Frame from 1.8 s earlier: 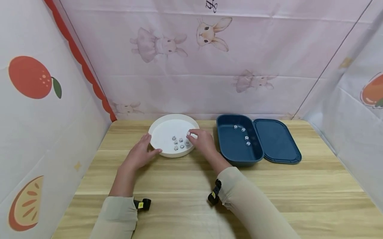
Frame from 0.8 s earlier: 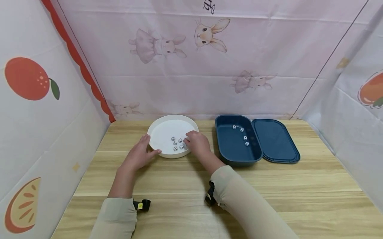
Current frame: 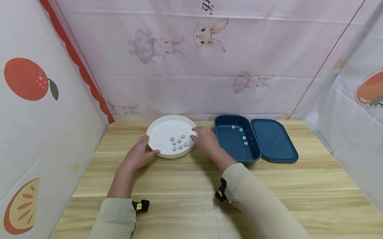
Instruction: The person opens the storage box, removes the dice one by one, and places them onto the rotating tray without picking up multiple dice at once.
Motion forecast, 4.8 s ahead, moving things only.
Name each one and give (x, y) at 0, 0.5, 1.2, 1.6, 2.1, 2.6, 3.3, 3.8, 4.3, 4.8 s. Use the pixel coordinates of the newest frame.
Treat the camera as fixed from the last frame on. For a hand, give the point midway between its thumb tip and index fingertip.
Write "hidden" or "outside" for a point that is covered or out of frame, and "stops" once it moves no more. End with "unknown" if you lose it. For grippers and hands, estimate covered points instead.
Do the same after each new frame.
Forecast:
small white die: (245, 143) hidden hidden (235, 148) (235, 148) (235, 148) (234, 148) (235, 148) (228, 137) (220, 129)
right hand: (189, 133) (231, 131) (238, 143) (232, 146) (232, 149) (232, 149) (232, 150) (231, 149) (224, 138) (216, 130)

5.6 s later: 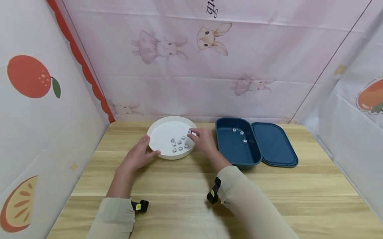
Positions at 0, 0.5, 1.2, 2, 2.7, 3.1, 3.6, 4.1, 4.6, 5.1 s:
small white die: (190, 132) (187, 139) (185, 142) stops
small white die: (245, 141) (245, 141) (245, 141) (245, 141) hidden hidden (237, 147) (236, 146) (236, 144) (228, 131)
right hand: (186, 132) (183, 139) (182, 142) (211, 125) (238, 141) (233, 145) (234, 147) (234, 146) (232, 144) (224, 132)

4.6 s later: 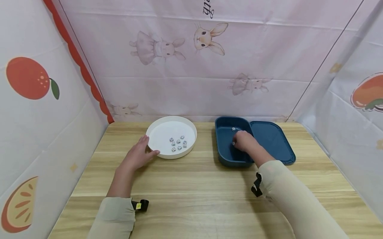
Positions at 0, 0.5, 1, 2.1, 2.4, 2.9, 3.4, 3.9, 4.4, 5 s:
small white die: (234, 143) (226, 129) (205, 128) (172, 142) (170, 145) (165, 149) stops
right hand: (230, 142) (222, 131) (201, 129) (168, 142) (166, 145) (168, 146) (173, 139) (209, 121) (222, 129) (225, 132)

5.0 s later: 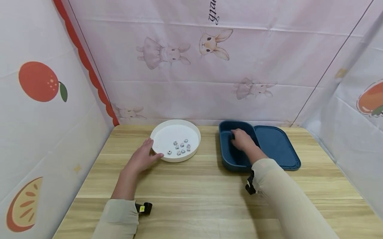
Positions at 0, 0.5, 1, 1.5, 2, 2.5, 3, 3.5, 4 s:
small white die: hidden hidden hidden (234, 141) (234, 140) (222, 132) (208, 129) (189, 135) (181, 142)
right hand: (229, 135) (229, 135) (231, 139) (232, 140) (230, 140) (219, 132) (205, 130) (185, 136) (177, 142)

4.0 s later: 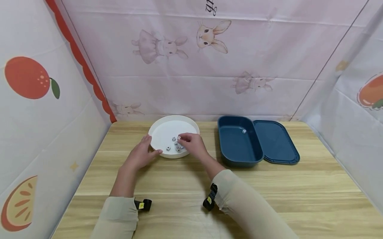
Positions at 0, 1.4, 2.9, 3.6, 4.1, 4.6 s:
small white die: (179, 138) (171, 151) stops
small white die: (244, 131) (244, 131) hidden hidden (232, 139) (231, 138)
right hand: (175, 138) (174, 146) (231, 132) (230, 135) (229, 139) (227, 138)

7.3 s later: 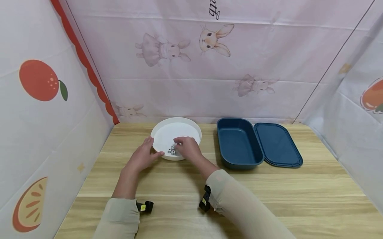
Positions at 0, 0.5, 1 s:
right hand: (172, 143) (181, 141) (214, 131)

